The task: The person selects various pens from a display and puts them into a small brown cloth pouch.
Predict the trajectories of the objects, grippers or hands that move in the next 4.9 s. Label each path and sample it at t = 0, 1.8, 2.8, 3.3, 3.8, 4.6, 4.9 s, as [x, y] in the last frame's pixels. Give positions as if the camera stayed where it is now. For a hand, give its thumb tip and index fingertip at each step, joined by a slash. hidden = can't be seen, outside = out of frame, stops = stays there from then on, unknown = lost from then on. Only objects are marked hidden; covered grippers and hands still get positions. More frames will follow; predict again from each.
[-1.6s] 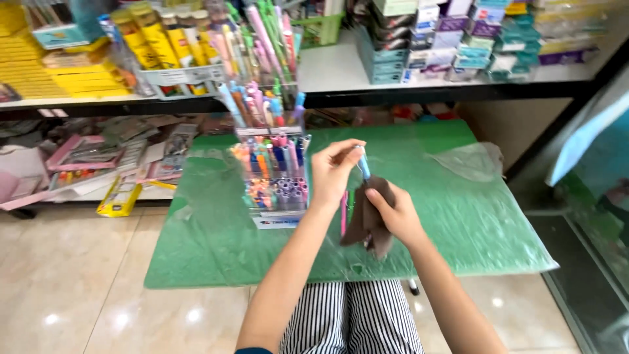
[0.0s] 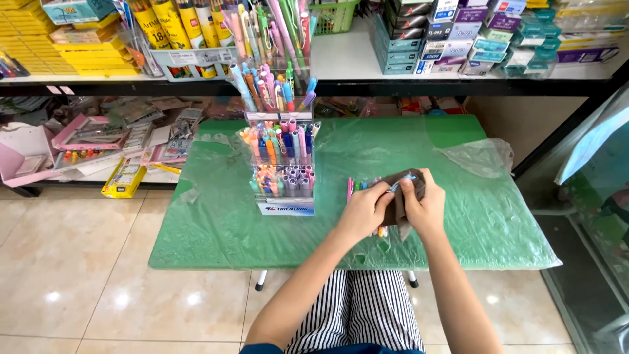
brown cloth: [405, 197] [395, 212] [303, 135] [307, 132] [351, 121] [367, 122] [407, 156]
light blue pen: [398, 184] [378, 213] [378, 213] [378, 213] [378, 213] [378, 213] hidden
purple and yellow pen: [306, 102] [306, 102] hidden hidden hidden [327, 69] [371, 143]
left hand: [388, 193]/[386, 193] [303, 317]/[329, 305] [253, 83]/[242, 82] [247, 84]/[239, 81] [322, 93]/[311, 86] [345, 73]/[333, 69] [382, 141]/[375, 134]
right hand: [404, 178]/[409, 173] [411, 177]/[403, 181] [309, 95]/[304, 90] [315, 90]/[311, 87] [370, 83]/[366, 76] [392, 100]/[385, 88] [437, 126]/[429, 112]

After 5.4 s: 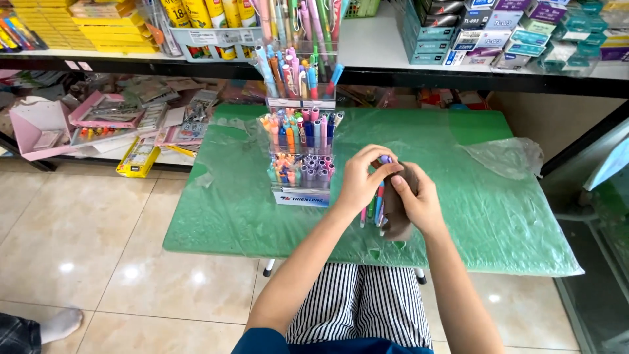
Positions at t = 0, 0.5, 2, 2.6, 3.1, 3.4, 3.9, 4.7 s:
brown cloth: [397, 205] [396, 214] [399, 176] [410, 187] [401, 196] [381, 216] [389, 221] [421, 228]
purple and yellow pen: [387, 166] [384, 169] hidden [399, 168] [411, 164] [407, 159] [395, 165] [374, 175]
left hand: [398, 165]/[396, 160] [384, 160]/[387, 157] [387, 178]/[393, 169] [390, 177]/[389, 182] [395, 178]/[393, 183] [388, 173]/[385, 180] [395, 167]/[403, 164] [378, 183]/[374, 178]
right hand: [395, 177]/[393, 165] [391, 193]/[393, 180] [396, 163]/[411, 144] [441, 157]/[427, 150] [426, 163]/[423, 153] [401, 174]/[397, 166] [394, 183]/[391, 177] [444, 200]/[440, 193]

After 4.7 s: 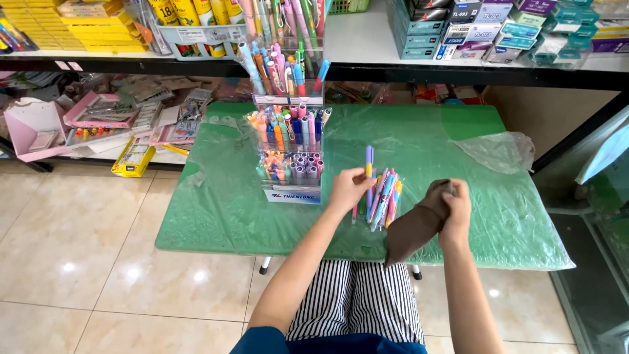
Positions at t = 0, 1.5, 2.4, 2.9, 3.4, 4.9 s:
brown cloth: [418, 224] [358, 113] [422, 192] [420, 209] [397, 207] [400, 224]
purple and yellow pen: [370, 172] [373, 201] stops
blue pen with red band: [320, 78] [327, 67] [406, 174] [406, 184] [394, 175] [407, 176]
left hand: [374, 180]/[370, 175] [313, 91]/[308, 76] [402, 181]/[399, 184] [402, 190]/[400, 187] [386, 183]/[390, 192] [390, 192]/[391, 177]
right hand: [440, 195]/[436, 189] [346, 51]/[359, 49] [472, 153]/[456, 131] [418, 160]/[415, 165] [435, 172]/[422, 160] [400, 184]/[393, 183]

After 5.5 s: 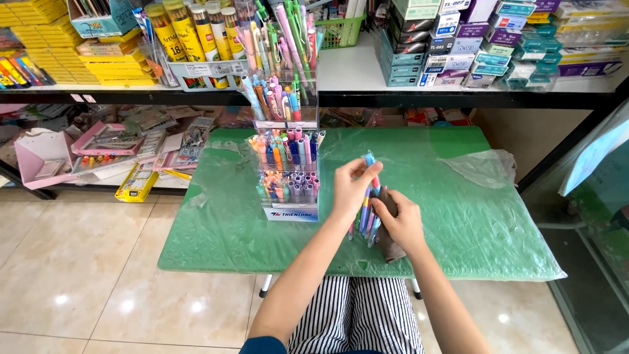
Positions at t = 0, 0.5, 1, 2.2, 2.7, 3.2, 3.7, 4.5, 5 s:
brown cloth: [389, 228] [393, 211] [403, 230] [385, 186] [363, 121] [352, 109] [424, 172] [400, 212] [375, 229]
blue pen with red band: [374, 179] [365, 169] [371, 178] [359, 213] [359, 213] [359, 213] [359, 213] hidden hidden
green and white patterned pen: [296, 89] hidden hidden hidden [304, 74] [327, 62] [391, 124] [387, 198] [391, 184]
left hand: [382, 167]/[378, 174] [373, 170]/[374, 168] [374, 181]/[380, 183] [322, 128]/[313, 110] [304, 104]/[292, 80] [323, 89]/[304, 58] [375, 146]/[375, 149] [380, 209]/[374, 206] [372, 205]/[376, 202]
right hand: [373, 203]/[382, 195] [380, 197]/[396, 186] [394, 219]/[396, 207] [369, 134]/[371, 147] [298, 81]/[317, 84] [330, 45]/[348, 43] [462, 104]/[444, 94] [422, 161]/[409, 178] [402, 194]/[390, 181]

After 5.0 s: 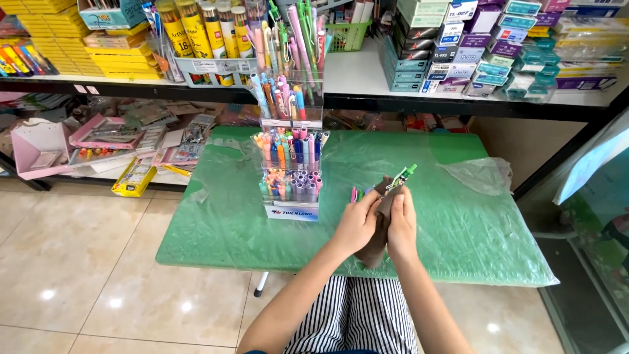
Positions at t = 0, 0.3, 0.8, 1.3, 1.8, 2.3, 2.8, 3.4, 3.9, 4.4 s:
brown cloth: [379, 226] [394, 214] [387, 229] [391, 231] [374, 234] [375, 239] [376, 268] [382, 250] [393, 231] [403, 222]
green and white patterned pen: [396, 183] [397, 182] [398, 180] [414, 173] [364, 171] [361, 179] [373, 190] [354, 181] [357, 182] [383, 211]
left hand: [377, 202]/[381, 200] [384, 208]/[387, 203] [381, 208]/[387, 206] [384, 211]/[387, 209] [376, 177]/[375, 173] [374, 195]/[376, 190] [382, 205]/[383, 199] [370, 194]/[370, 188] [370, 195]/[372, 189] [387, 218]/[383, 208]
right hand: [407, 193]/[395, 180] [414, 179]/[402, 174] [399, 187]/[391, 183] [399, 196]/[394, 197] [372, 215]/[375, 212] [380, 217]/[373, 214] [388, 219]/[378, 219] [378, 218]/[382, 210] [408, 191]/[404, 187] [417, 184]/[412, 193]

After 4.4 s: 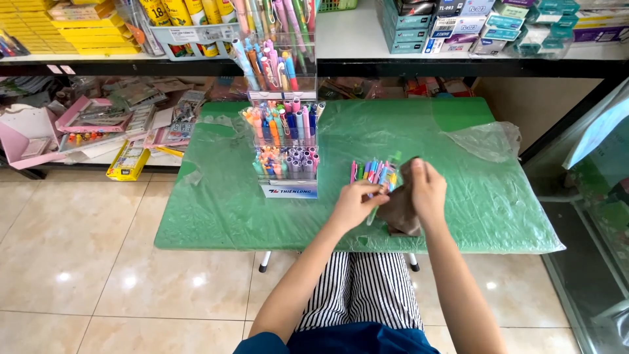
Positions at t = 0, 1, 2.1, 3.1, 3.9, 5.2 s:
brown cloth: [403, 202] [395, 181] [351, 90] [407, 197] [392, 217] [389, 227]
green and white patterned pen: [382, 192] [367, 194] [367, 194] hidden hidden hidden
blue pen with red band: [292, 76] [292, 76] [316, 37] [398, 187] [397, 177] [367, 178]
left hand: [386, 198]/[381, 188] [339, 145]/[333, 132] [307, 80]/[292, 47] [397, 192]/[395, 184] [388, 188]/[385, 203] [373, 177]/[368, 169]
right hand: [417, 162]/[412, 172] [403, 137]/[391, 124] [332, 27]/[342, 9] [407, 160]/[410, 160] [407, 172]/[398, 167] [378, 201]/[386, 190]

